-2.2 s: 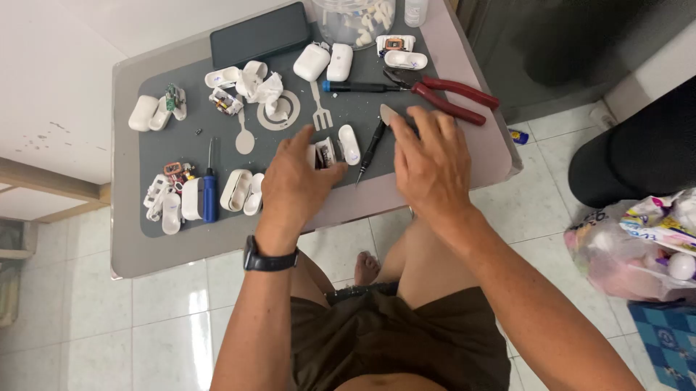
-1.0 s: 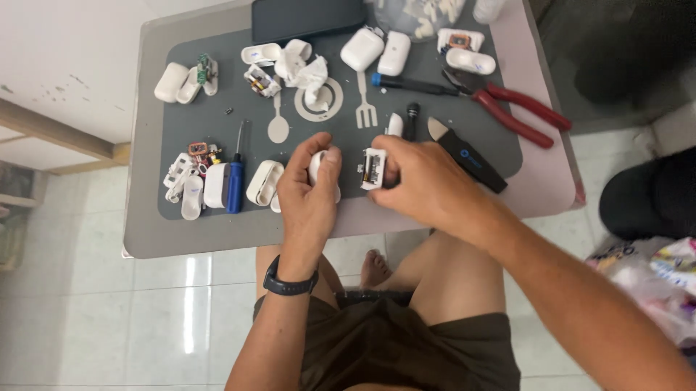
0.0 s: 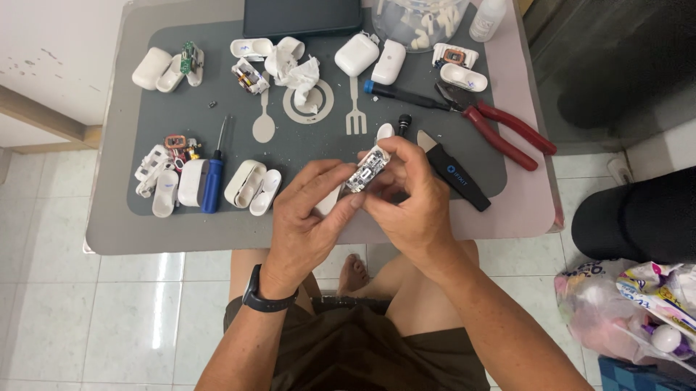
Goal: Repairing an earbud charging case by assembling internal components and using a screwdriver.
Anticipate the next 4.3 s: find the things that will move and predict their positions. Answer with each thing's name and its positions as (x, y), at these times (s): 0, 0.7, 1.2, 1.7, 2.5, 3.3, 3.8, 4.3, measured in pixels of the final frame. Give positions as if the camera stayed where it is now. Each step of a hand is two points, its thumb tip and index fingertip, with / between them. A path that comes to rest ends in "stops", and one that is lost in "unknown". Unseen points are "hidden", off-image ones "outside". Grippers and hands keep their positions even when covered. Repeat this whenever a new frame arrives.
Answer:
white earbud case outer shell: (329, 201) (323, 206) (320, 206) (320, 204) (318, 198) (296, 198) hidden hidden
inner case assembly with copper coil and dark board: (369, 168) (368, 175) (368, 175) (361, 177) (358, 177) (353, 200) (468, 161) (448, 155)
left hand: (362, 196)/(356, 166) (361, 201)/(351, 173) (359, 199)/(351, 175) (360, 197)/(347, 176) (353, 194)/(339, 174) (266, 164)/(303, 169) (364, 183)/(366, 168) (401, 155)/(386, 133)
right hand: (353, 193)/(384, 143) (353, 192)/(385, 148) (351, 191)/(387, 150) (354, 188)/(379, 153) (349, 196)/(369, 150) (368, 201)/(367, 166) (489, 166)/(489, 137) (466, 160)/(476, 129)

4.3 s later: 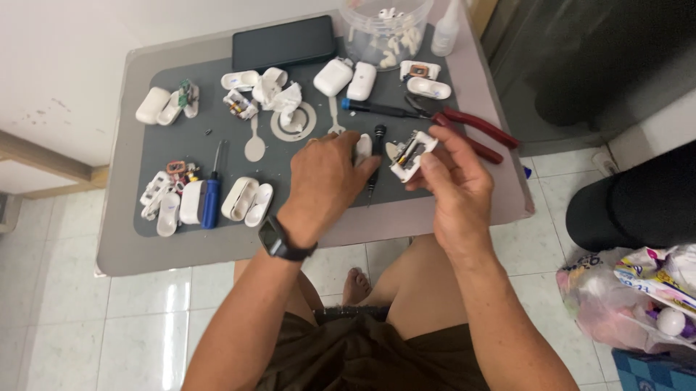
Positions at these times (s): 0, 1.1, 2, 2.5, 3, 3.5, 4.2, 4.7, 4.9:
inner case assembly with copper coil and dark board: (412, 155) (378, 151) (374, 179) (379, 182) (380, 179) (381, 178) (379, 184) (388, 189) (387, 187)
white earbud case lid: (363, 149) (348, 148) (352, 166) (365, 171) (362, 169) (365, 167) (362, 171) (376, 179) (376, 175)
left hand: (374, 161)/(359, 142) (343, 156)/(345, 122) (348, 182)/(363, 148) (360, 182)/(370, 154) (359, 179)/(360, 145) (366, 181)/(367, 155) (369, 189)/(357, 153) (385, 192)/(382, 167) (374, 190)/(367, 160)
right hand: (428, 158)/(434, 130) (379, 182)/(390, 133) (364, 191)/(368, 195) (370, 186)/(366, 182) (372, 187)/(366, 170) (373, 190)/(368, 185) (374, 200)/(374, 177) (381, 199)/(377, 174) (384, 193)/(378, 163)

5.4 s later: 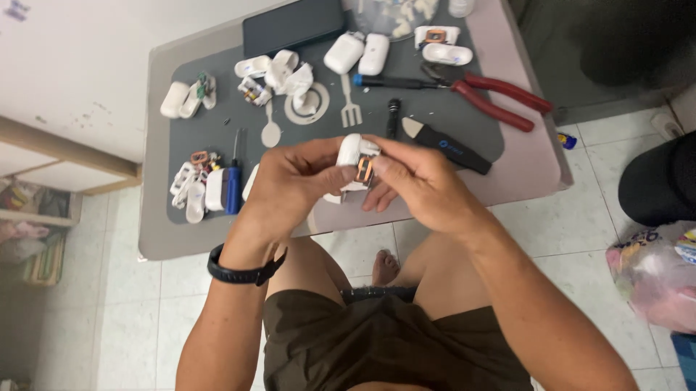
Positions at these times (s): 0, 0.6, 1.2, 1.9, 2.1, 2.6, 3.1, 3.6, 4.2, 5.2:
white earbud case outer shell: (335, 197) (335, 197) (331, 182) (332, 193) (333, 195) (312, 193) (318, 200) (312, 190) (316, 188) (318, 186)
inner case assembly with copper coil and dark board: (364, 167) (277, 172) (280, 188) (296, 201) (305, 199) (306, 217) (313, 235) (314, 220) (318, 211) hidden
white earbud case lid: (349, 154) (259, 168) (262, 184) (278, 198) (285, 197) (295, 239) (312, 268) (317, 247) (319, 237) (307, 213)
left hand: (361, 171)/(357, 140) (264, 180)/(268, 157) (265, 195)/(273, 174) (293, 212)/(278, 179) (295, 215)/(280, 182) (282, 242)/(280, 230) (287, 275)/(303, 260) (293, 263)/(311, 239) (284, 239)/(302, 225) (312, 211)/(292, 163)
right hand: (377, 163)/(361, 138) (360, 169)/(312, 165) (336, 180)/(314, 177) (336, 204)/(327, 191) (329, 208)/(313, 191) (328, 224)/(298, 192) (335, 233)/(304, 209) (324, 180)/(310, 175) (323, 178)/(312, 194) (321, 165)/(331, 221)

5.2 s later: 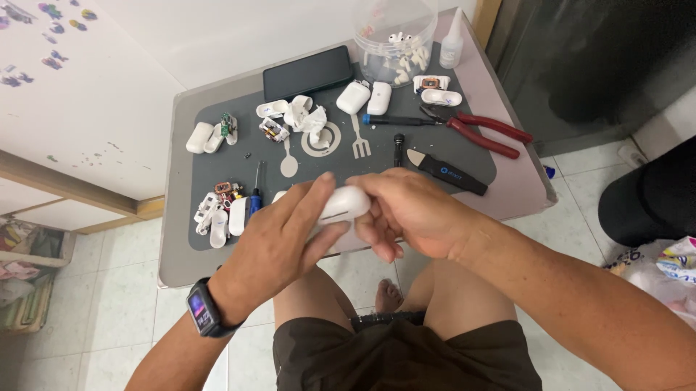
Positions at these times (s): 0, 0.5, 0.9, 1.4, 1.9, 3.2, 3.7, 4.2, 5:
white earbud case outer shell: (344, 202) (348, 212) (354, 229) (360, 208) (365, 209) (382, 184) (387, 10) (378, 64) (378, 64)
white earbud case lid: (339, 223) (333, 202) (342, 217) (346, 207) (349, 197) hidden hidden hidden hidden
off-white hollow earbud case shell: (280, 197) (280, 197) (280, 197) (280, 197) (280, 197) (280, 197) (280, 197) (280, 197) (345, 188)
white earbud case lid with hinge: (296, 205) (296, 205) (296, 205) (296, 205) (296, 205) (296, 205) (296, 205) (296, 205) (340, 208)
left hand: (341, 223)/(330, 179) (343, 228)/(339, 192) (345, 246)/(347, 208) (367, 226)/(351, 191) (346, 209)/(347, 187) (329, 275)/(325, 242) unknown
right hand: (349, 182)/(360, 229) (383, 223)/(354, 165) (371, 237)/(349, 201) (357, 237)/(355, 236) (359, 222)/(359, 223) (377, 190)/(370, 182) (389, 27)/(405, 28) unknown

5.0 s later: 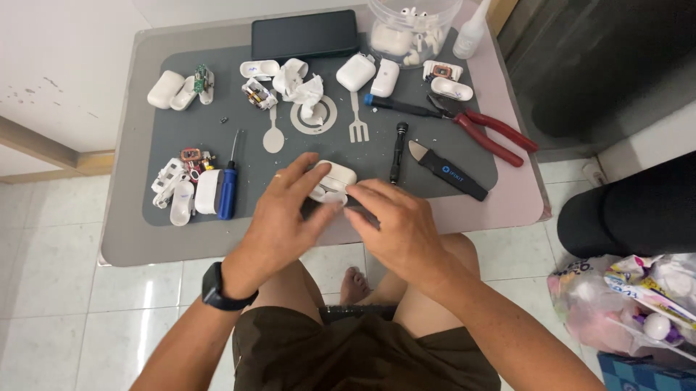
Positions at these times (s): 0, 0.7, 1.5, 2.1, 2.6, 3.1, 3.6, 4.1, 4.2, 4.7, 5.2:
off-white hollow earbud case shell: (337, 175) (330, 170) (321, 161) (285, 159) stops
inner case assembly with green circuit board: hidden hidden (322, 178) (332, 170) (327, 179) (331, 185) (331, 187) (330, 193) (333, 197) (335, 185) (302, 167)
white earbud case lid with hinge: (329, 197) (337, 188) (324, 196) (336, 192) (337, 167) (333, 169) (330, 170) (332, 174) (333, 175) (347, 173) (363, 189)
left hand: (331, 203)/(330, 166) (330, 181)/(324, 156) (309, 161)/(302, 146) (289, 166)/(283, 158) (328, 191)/(318, 169) (330, 195)/(321, 174) (331, 195)/(322, 175) (329, 201)/(322, 181) (330, 202)/(325, 182) (338, 209)/(319, 172) (323, 168)/(318, 155)
right hand: (349, 207)/(343, 187) (350, 193)/(344, 192) (333, 197)/(336, 193) (340, 195)/(349, 195) (340, 193)/(343, 187) (342, 188)/(344, 188) (342, 188)/(344, 188) (343, 195)/(348, 159) (345, 196)/(341, 173) (348, 190)/(349, 183) (357, 186)/(358, 185)

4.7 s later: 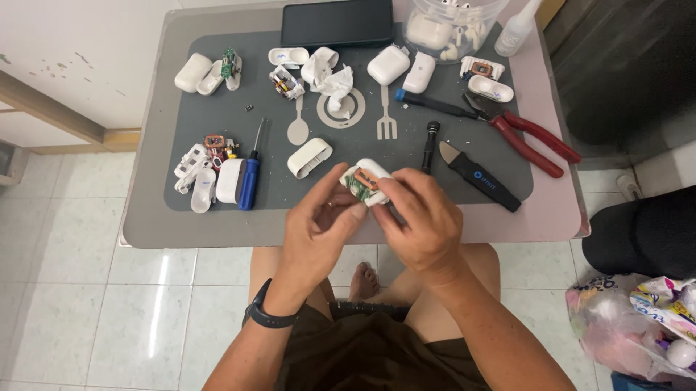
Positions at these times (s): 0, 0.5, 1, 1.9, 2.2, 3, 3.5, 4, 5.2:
inner case assembly with green circuit board: (362, 185) (329, 163) (340, 190) (384, 202) (393, 182) (402, 185) stops
white earbud case lid with hinge: (374, 171) (389, 189) (304, 190) stops
black precision screwdriver: (428, 149) (428, 149) (428, 149) (423, 143) (459, 143) (484, 167) (475, 170) (469, 178) (472, 176)
left hand: (364, 210)/(346, 169) (352, 166)/(347, 151) (348, 197)/(348, 168) (384, 210)/(384, 184) (382, 199)/(375, 157) (393, 200)/(390, 158) (392, 201)/(397, 175) (393, 202)/(392, 167) (392, 203)/(391, 168)
right hand: (375, 191)/(378, 184) (385, 186)/(387, 186) (417, 192)/(381, 182) (426, 154)/(423, 112) (458, 139)/(487, 75) (470, 156)/(504, 142) (457, 159)/(484, 145) (447, 164)/(473, 154) (448, 162)/(468, 151)

